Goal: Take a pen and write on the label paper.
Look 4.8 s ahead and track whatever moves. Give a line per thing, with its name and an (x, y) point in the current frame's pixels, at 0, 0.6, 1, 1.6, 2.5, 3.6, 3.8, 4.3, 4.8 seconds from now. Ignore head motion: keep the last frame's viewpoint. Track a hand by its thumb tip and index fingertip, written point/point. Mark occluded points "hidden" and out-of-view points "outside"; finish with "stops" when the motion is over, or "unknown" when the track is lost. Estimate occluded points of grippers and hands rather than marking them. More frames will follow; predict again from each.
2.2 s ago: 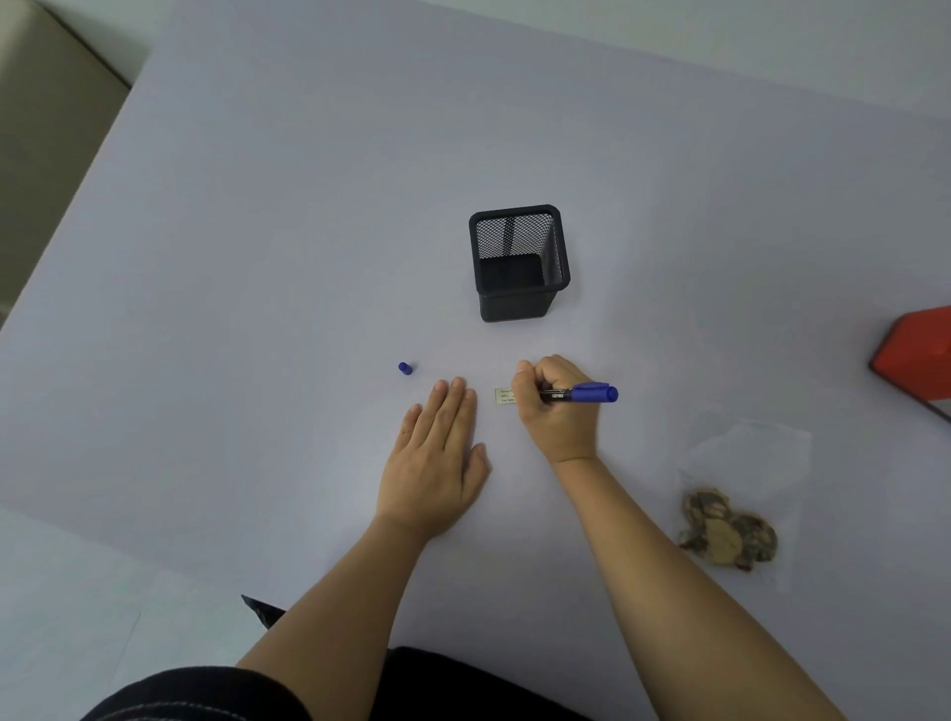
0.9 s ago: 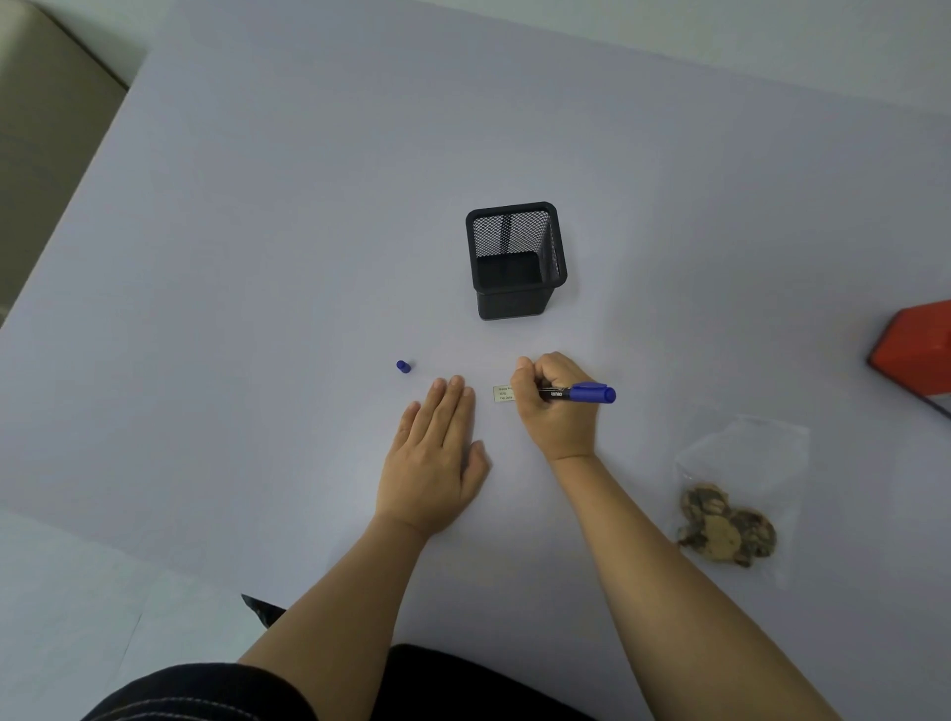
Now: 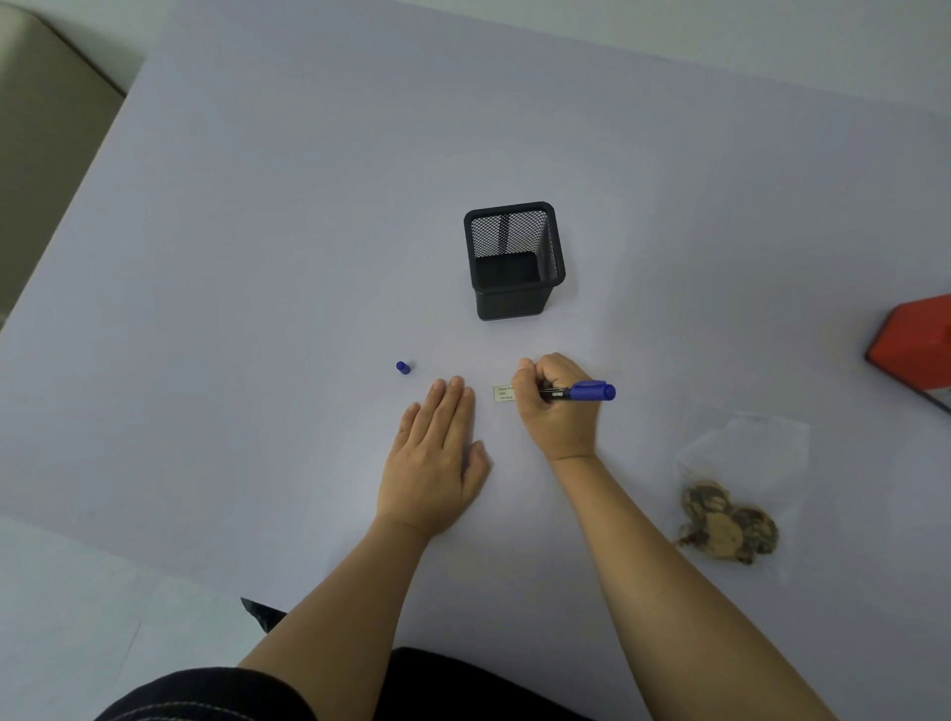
blue marker pen: (571, 392) (569, 392) (573, 391) (571, 391) (645, 366) (639, 341) (631, 341) (614, 329) (617, 238)
small blue pen cap: (403, 367) (403, 367) (403, 367) (403, 367) (403, 367) (552, 350) (549, 353) (537, 361) (530, 269)
left hand: (474, 440)/(460, 391) (474, 440)/(460, 389) (473, 439)/(460, 390) (473, 440)/(459, 390) (424, 368)/(415, 330) (538, 343)/(544, 341) (538, 343)/(545, 353) (527, 349)/(537, 370) (512, 257)/(522, 271)
right hand: (527, 361)/(538, 397) (528, 361)/(541, 397) (531, 359)/(541, 395) (533, 358)/(541, 396) (617, 341)/(597, 363) (633, 315)/(624, 335) (623, 320)/(615, 339) (595, 313)/(595, 327) (705, 188)/(713, 174)

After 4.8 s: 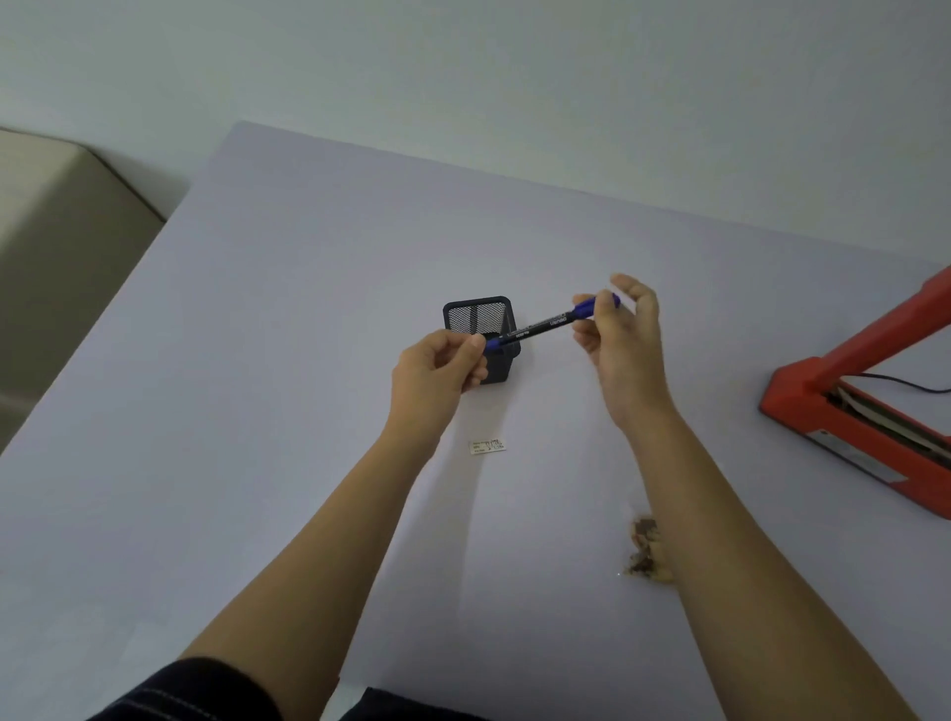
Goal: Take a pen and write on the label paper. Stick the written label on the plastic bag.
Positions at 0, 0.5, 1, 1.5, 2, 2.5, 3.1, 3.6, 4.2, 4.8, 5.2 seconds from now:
blue marker pen: (550, 323) (493, 325) stops
small written label: (486, 446) (486, 446) (486, 446) (484, 443) (488, 447) (496, 430) (498, 431) (497, 434) (492, 428) (464, 429) (491, 422)
left hand: (475, 337)/(483, 346) (448, 339)/(447, 312) (413, 349)/(411, 337) (472, 449)/(468, 433) (469, 449)/(469, 450) (477, 447)/(472, 417) (478, 445)/(476, 414) (480, 438)/(485, 427) (475, 433)/(480, 433) (439, 427)/(442, 426) (462, 422)/(467, 420)
right hand: (602, 291)/(605, 282) (504, 298)/(502, 296) (547, 303)/(557, 293) (498, 451)/(498, 429) (498, 451)/(499, 449) (505, 435)/(510, 431) (505, 435)/(511, 431) (503, 434)/(508, 431) (502, 432)/(501, 419) (492, 445)/(487, 432) (521, 442)/(523, 423)

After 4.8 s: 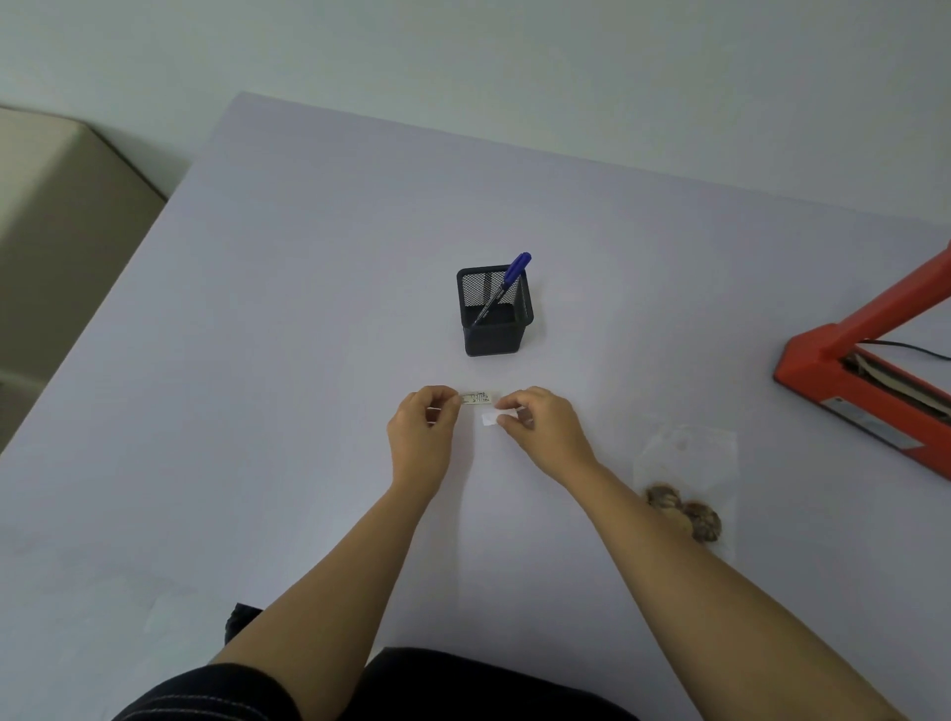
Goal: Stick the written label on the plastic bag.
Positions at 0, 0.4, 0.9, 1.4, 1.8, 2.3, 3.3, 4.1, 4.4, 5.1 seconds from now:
small written label: (477, 398) (505, 392) (680, 415) (716, 461) (711, 462) (705, 464) (699, 461) (701, 461) (694, 460) (707, 462)
left hand: (451, 397)/(455, 396) (475, 392)/(480, 391) (644, 409)/(647, 411) (679, 454)/(684, 455) (680, 452)/(681, 455) (675, 452)/(679, 455) (672, 450)/(674, 449) (661, 468)/(691, 446) (641, 458)/(661, 432) (702, 486)/(678, 448)
right hand: (504, 415)/(499, 403) (534, 413)/(535, 394) (723, 451)/(724, 431) (723, 475)/(726, 448) (721, 477)/(725, 452) (710, 470)/(709, 459) (707, 466)/(705, 457) (709, 464)/(705, 454) (706, 463)/(702, 456) (717, 494)/(705, 457)

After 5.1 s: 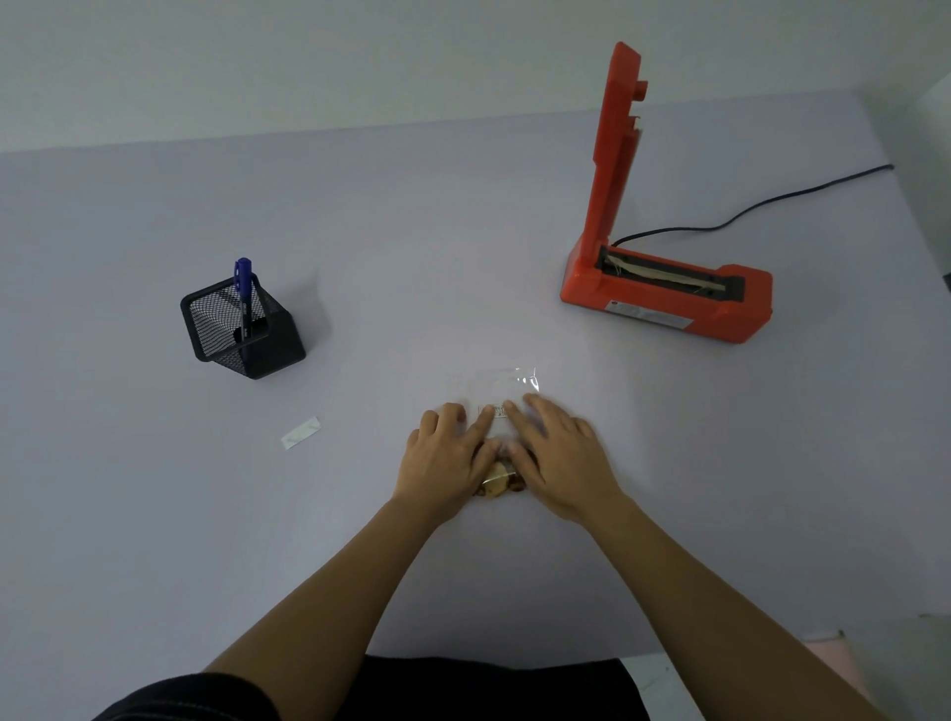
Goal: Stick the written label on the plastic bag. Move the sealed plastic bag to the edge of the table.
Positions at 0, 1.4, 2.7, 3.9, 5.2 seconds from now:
blue marker pen: (245, 300) (245, 300) (245, 300) hidden (343, 83)
small written label: (499, 410) (499, 411) (433, 170) (429, 149) (429, 149)
clear plastic bag of dried slices: (501, 443) (501, 443) (432, 197) (427, 172) (427, 172)
black mesh pen holder: (244, 327) (244, 327) (244, 327) (244, 327) (333, 105)
left hand: (495, 437)/(484, 403) (463, 425)/(438, 394) (413, 212)/(378, 197) (290, 214)/(224, 167) (369, 103)/(296, 60)
right hand: (511, 439)/(510, 402) (553, 427)/(554, 393) (429, 215)/(474, 186) (403, 275)/(425, 240) (395, 291)/(419, 251)

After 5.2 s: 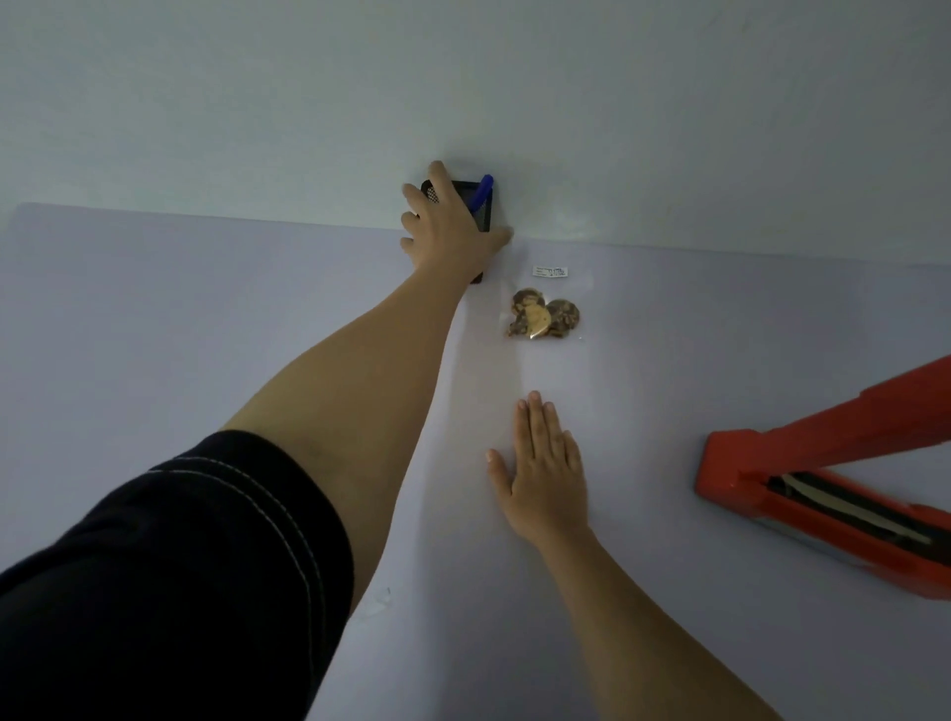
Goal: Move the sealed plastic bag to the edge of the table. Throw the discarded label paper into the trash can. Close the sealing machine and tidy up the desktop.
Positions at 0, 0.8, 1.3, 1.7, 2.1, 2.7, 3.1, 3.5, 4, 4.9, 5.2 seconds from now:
blue marker pen: (478, 204) (461, 217) stops
white label backing paper: (377, 602) (372, 606) (368, 608) (364, 606) outside outside outside outside hidden hidden hidden
left hand: (505, 231)/(434, 174) (361, 608)/(352, 565) (362, 619)/(354, 597) (356, 618)/(352, 617) outside outside outside outside outside outside outside
right hand: (496, 449)/(528, 398) (402, 683)/(445, 586) (405, 676)/(452, 595) (400, 679)/(448, 593) outside/(360, 668) outside outside outside outside outside outside

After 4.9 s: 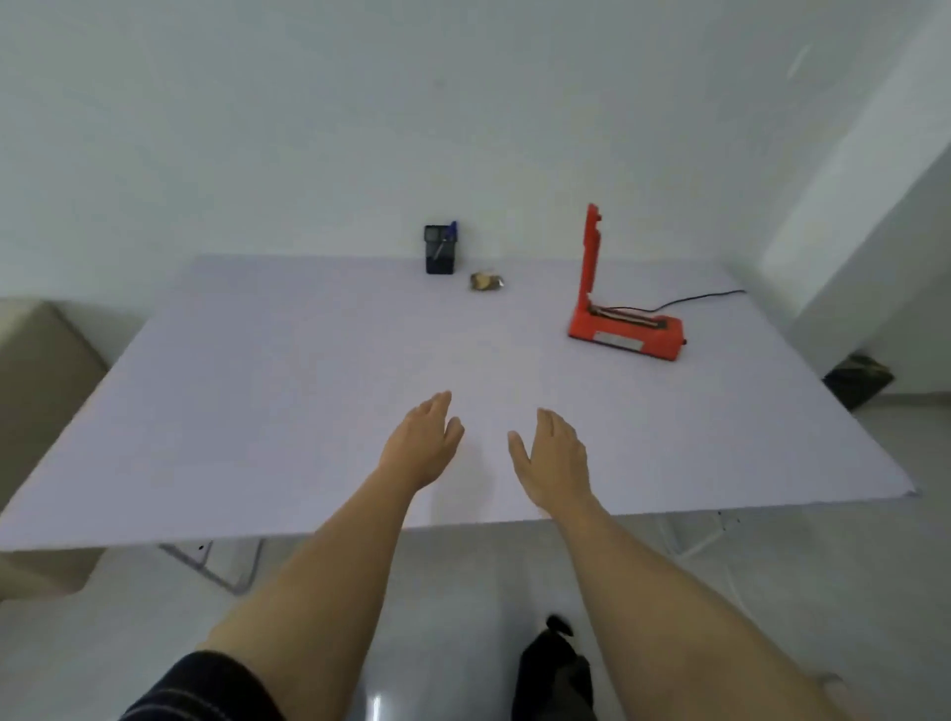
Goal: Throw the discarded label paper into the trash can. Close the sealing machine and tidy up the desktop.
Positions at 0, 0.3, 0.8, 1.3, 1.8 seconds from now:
red heat sealing machine: (623, 321) (623, 321) (622, 330) (618, 320) (605, 273)
left hand: (455, 415)/(444, 388) (549, 332)/(539, 311) (586, 310)/(571, 288) (587, 314)/(590, 285) (582, 267)/(575, 242)
right hand: (515, 431)/(543, 407) (631, 368)/(662, 347) (666, 347)/(687, 315) (658, 328)/(671, 304) (642, 280)/(650, 264)

